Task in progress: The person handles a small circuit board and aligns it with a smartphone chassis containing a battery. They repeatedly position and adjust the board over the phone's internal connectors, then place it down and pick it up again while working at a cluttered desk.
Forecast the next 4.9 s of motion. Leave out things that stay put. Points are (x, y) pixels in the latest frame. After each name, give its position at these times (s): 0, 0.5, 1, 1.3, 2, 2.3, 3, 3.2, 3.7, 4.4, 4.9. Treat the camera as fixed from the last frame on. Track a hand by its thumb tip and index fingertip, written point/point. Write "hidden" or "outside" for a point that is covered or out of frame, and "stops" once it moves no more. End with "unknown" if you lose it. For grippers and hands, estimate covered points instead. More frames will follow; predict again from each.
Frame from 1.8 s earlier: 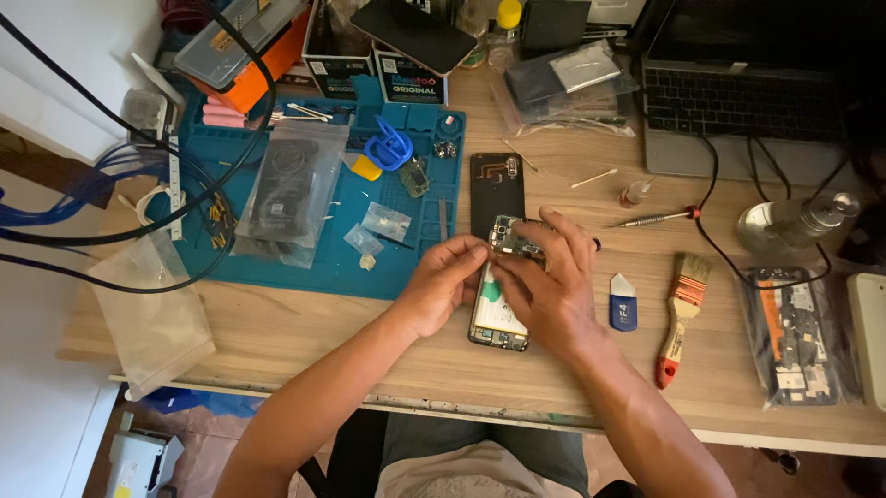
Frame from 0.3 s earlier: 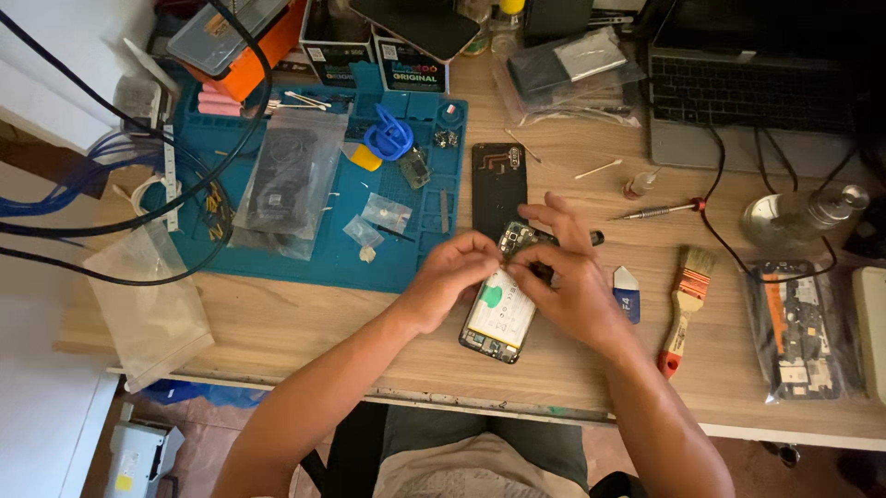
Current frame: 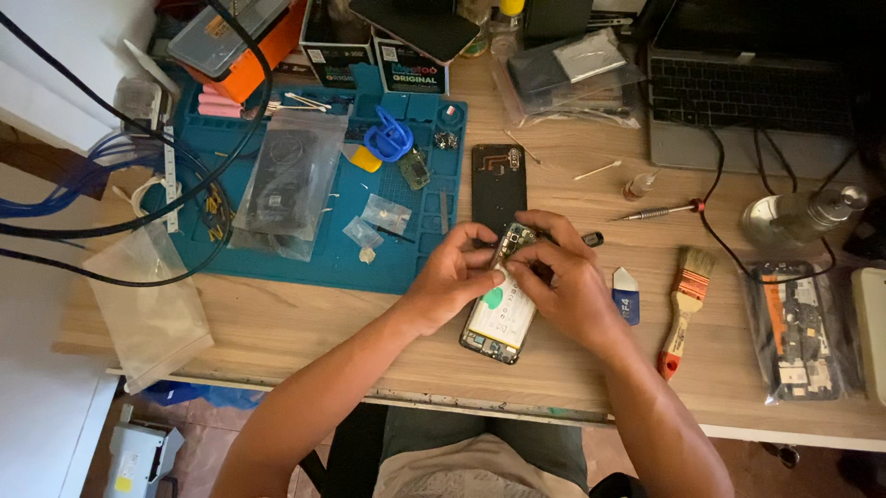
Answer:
left hand: (503, 281)/(496, 241) (497, 273)/(504, 242) (489, 253)/(507, 242) (492, 254)/(510, 248) (490, 252)/(510, 251) (491, 250)/(510, 250) (489, 254)/(509, 246) (488, 253)/(510, 244) (490, 252)/(505, 236) stops
right hand: (513, 267)/(515, 263) (512, 257)/(514, 254) (511, 256)/(513, 255) (509, 255)/(512, 251) (528, 252)/(531, 214) (531, 253)/(533, 217) (527, 251)/(534, 212) stops

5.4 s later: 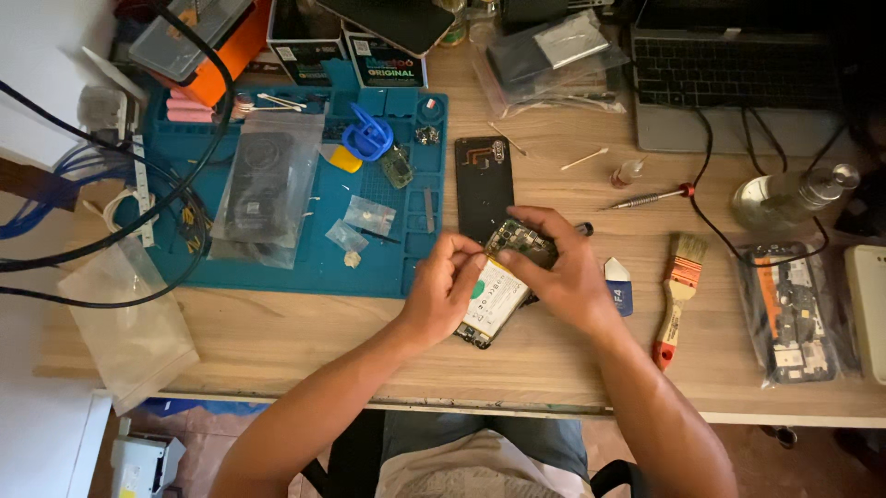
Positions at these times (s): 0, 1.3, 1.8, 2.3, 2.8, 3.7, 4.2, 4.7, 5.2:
right hand: (502, 259)/(510, 213) (505, 252)/(511, 217) (506, 253)/(512, 218) (517, 247)/(523, 208) (514, 251)/(519, 211) (509, 253)/(515, 215) (505, 251)/(511, 216) (509, 244)/(522, 202) (499, 258)/(501, 257)

